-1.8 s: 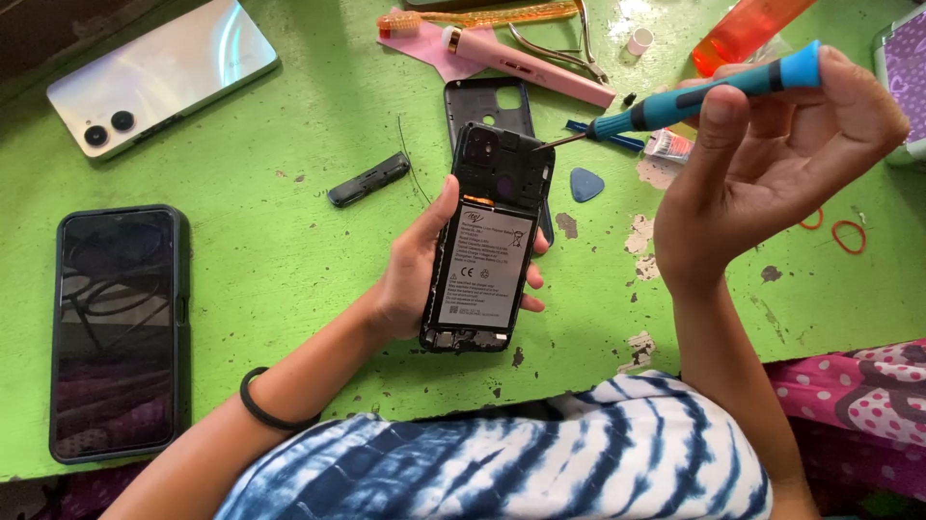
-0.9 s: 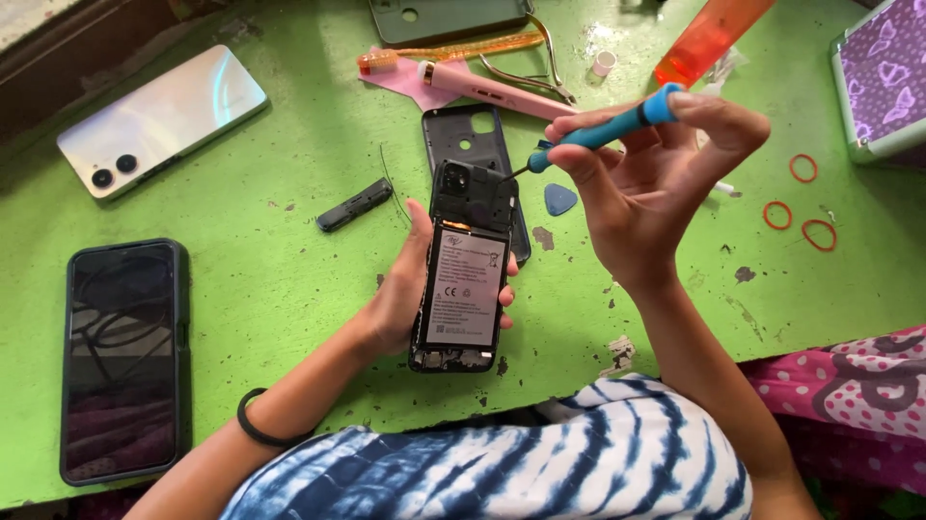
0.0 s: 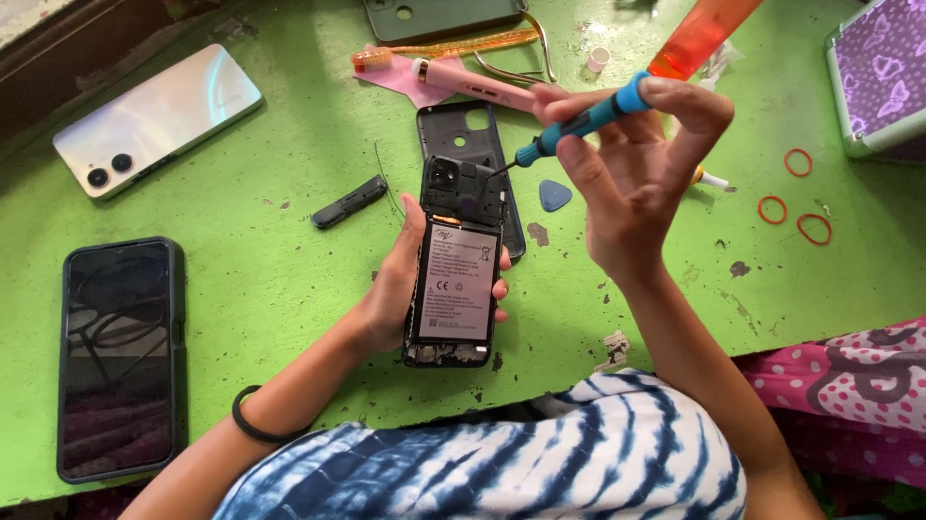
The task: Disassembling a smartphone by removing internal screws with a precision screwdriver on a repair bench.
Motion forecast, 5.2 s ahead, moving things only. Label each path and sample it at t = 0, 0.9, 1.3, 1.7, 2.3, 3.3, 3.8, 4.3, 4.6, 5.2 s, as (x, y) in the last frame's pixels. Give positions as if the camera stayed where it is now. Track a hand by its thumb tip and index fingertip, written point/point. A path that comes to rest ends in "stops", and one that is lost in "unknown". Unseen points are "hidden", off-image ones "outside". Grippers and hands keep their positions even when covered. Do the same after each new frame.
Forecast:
blue precision screwdriver: (574, 129) (575, 141) (577, 134) (574, 123) (567, 120) (578, 132) (555, 140) (557, 123) (559, 131) (579, 125)
right hand: (559, 135)/(645, 101) (572, 155)/(657, 125) (600, 134)/(658, 113) (568, 124)/(650, 91) (555, 133)/(638, 85) (536, 156)/(663, 103) (533, 166)/(636, 111) (546, 148)/(641, 87) (538, 155)/(646, 90) (538, 154)/(681, 78)

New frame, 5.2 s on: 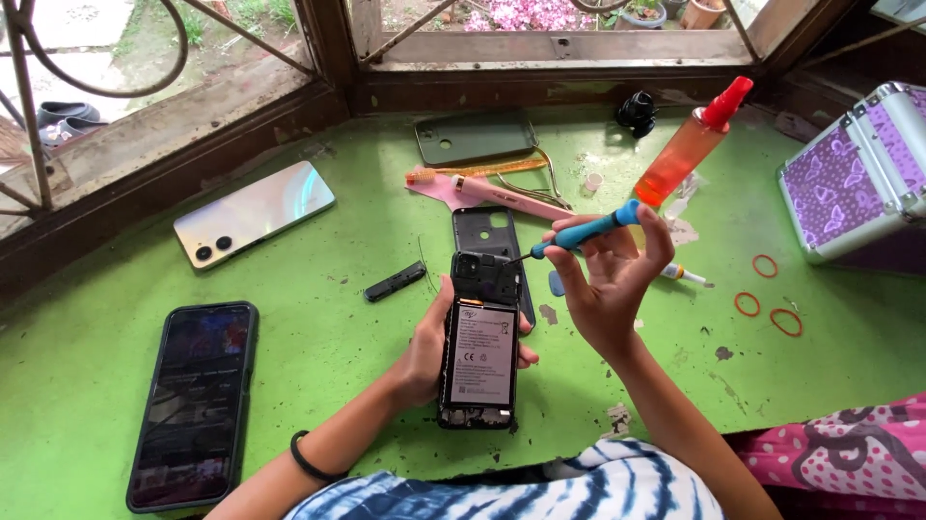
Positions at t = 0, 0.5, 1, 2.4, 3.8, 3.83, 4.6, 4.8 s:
right hand: (550, 252)/(645, 208) (552, 250)/(644, 206) (550, 250)/(642, 205) (544, 254)/(626, 202) (546, 259)/(628, 213) (548, 257)/(627, 214) (555, 245)/(628, 202) (545, 246)/(635, 199)

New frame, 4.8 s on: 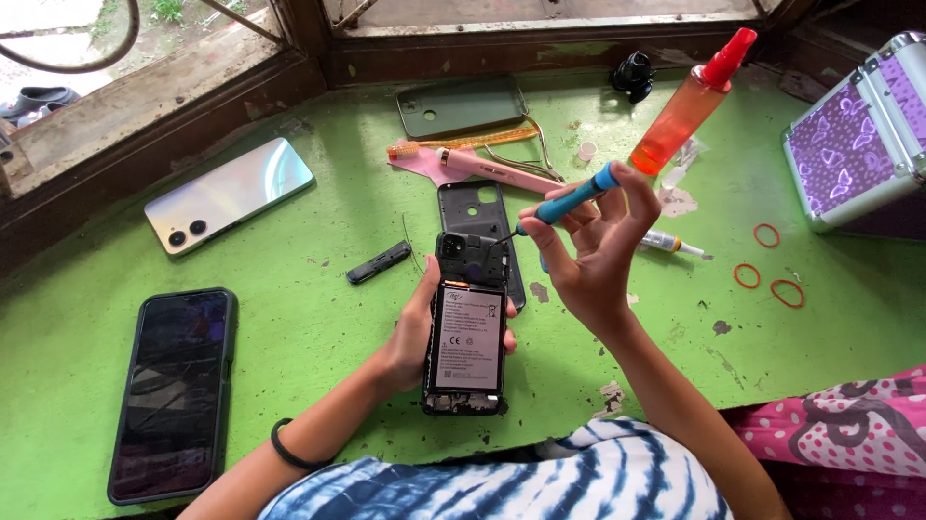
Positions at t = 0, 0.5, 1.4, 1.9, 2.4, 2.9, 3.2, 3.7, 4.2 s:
blue precision screwdriver: (560, 207) (566, 205) (559, 212) (540, 215) (551, 213) (551, 210) (552, 208) (555, 214) (560, 207)
right hand: (529, 221)/(623, 167) (537, 218)/(636, 164) (528, 230)/(621, 174) (529, 229)/(595, 180) (540, 222)/(610, 179) (546, 219)/(608, 171) (532, 222)/(612, 171) (537, 227)/(615, 181) (545, 217)/(621, 166)

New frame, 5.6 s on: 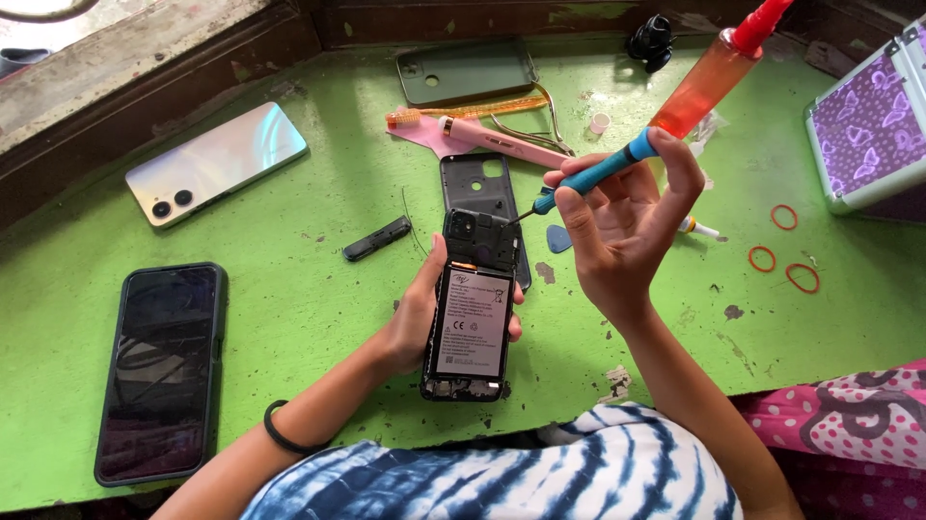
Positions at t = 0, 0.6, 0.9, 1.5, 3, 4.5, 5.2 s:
blue precision screwdriver: (584, 181) (580, 185) (573, 185) (576, 189) (581, 184) (533, 227) (533, 222)
right hand: (564, 192)/(644, 145) (559, 196)/(631, 157) (546, 205)/(627, 161) (548, 207)/(635, 153) (577, 198)/(637, 160) (502, 232)/(506, 221) (507, 224)/(511, 225)

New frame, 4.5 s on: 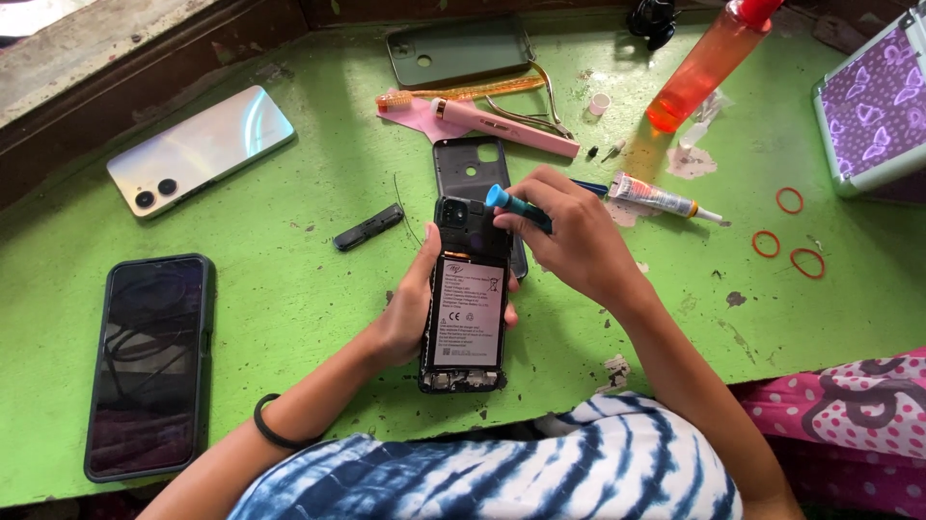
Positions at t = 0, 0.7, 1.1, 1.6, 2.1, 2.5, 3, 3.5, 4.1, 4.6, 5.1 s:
blue precision screwdriver: (531, 214) (531, 209) (571, 167) (615, 155) (597, 159) (599, 160) (596, 162) (594, 162) (565, 177) (560, 180) (561, 170)
left hand: (429, 224)/(515, 259) (429, 217)/(522, 269) (420, 221)/(507, 257) (442, 222)/(524, 279) (447, 223)/(524, 269) stops
right hand: (498, 219)/(503, 208) (503, 210)/(508, 212) (545, 160)/(542, 152) (631, 131)/(686, 105) (609, 138)/(664, 122) (611, 136)/(670, 122) (609, 140)/(667, 125) (605, 142)/(663, 128) (533, 200)/(620, 149) (521, 201)/(605, 152) (540, 181)/(628, 132)

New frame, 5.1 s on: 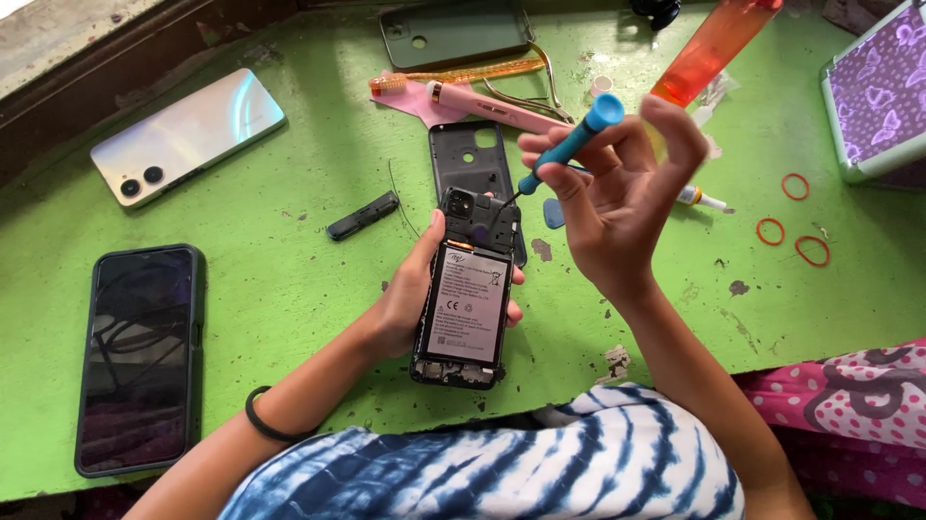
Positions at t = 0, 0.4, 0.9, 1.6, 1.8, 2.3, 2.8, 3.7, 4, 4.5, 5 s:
blue precision screwdriver: (561, 155) (562, 154) (560, 148) (563, 149) (570, 148) (600, 137) (529, 210) (525, 225) (538, 219) (572, 164) (535, 203)
left hand: (438, 209)/(518, 260) (440, 210)/(519, 258) (438, 211)/(516, 260) (437, 208)/(520, 276) (439, 210)/(519, 260) (437, 210)/(517, 256) (433, 207)/(517, 263) (443, 226)/(523, 284) (430, 220)/(517, 258) (414, 205)/(501, 229) (425, 220)/(478, 196)
right hand: (540, 166)/(633, 113) (558, 156)/(615, 113) (567, 171)/(613, 100) (534, 166)/(619, 112) (562, 176)/(633, 101) (586, 156)/(665, 59) (511, 212)/(500, 200) (507, 232)/(517, 215) (514, 229)/(520, 212) (562, 178)/(553, 151) (490, 214)/(493, 200)

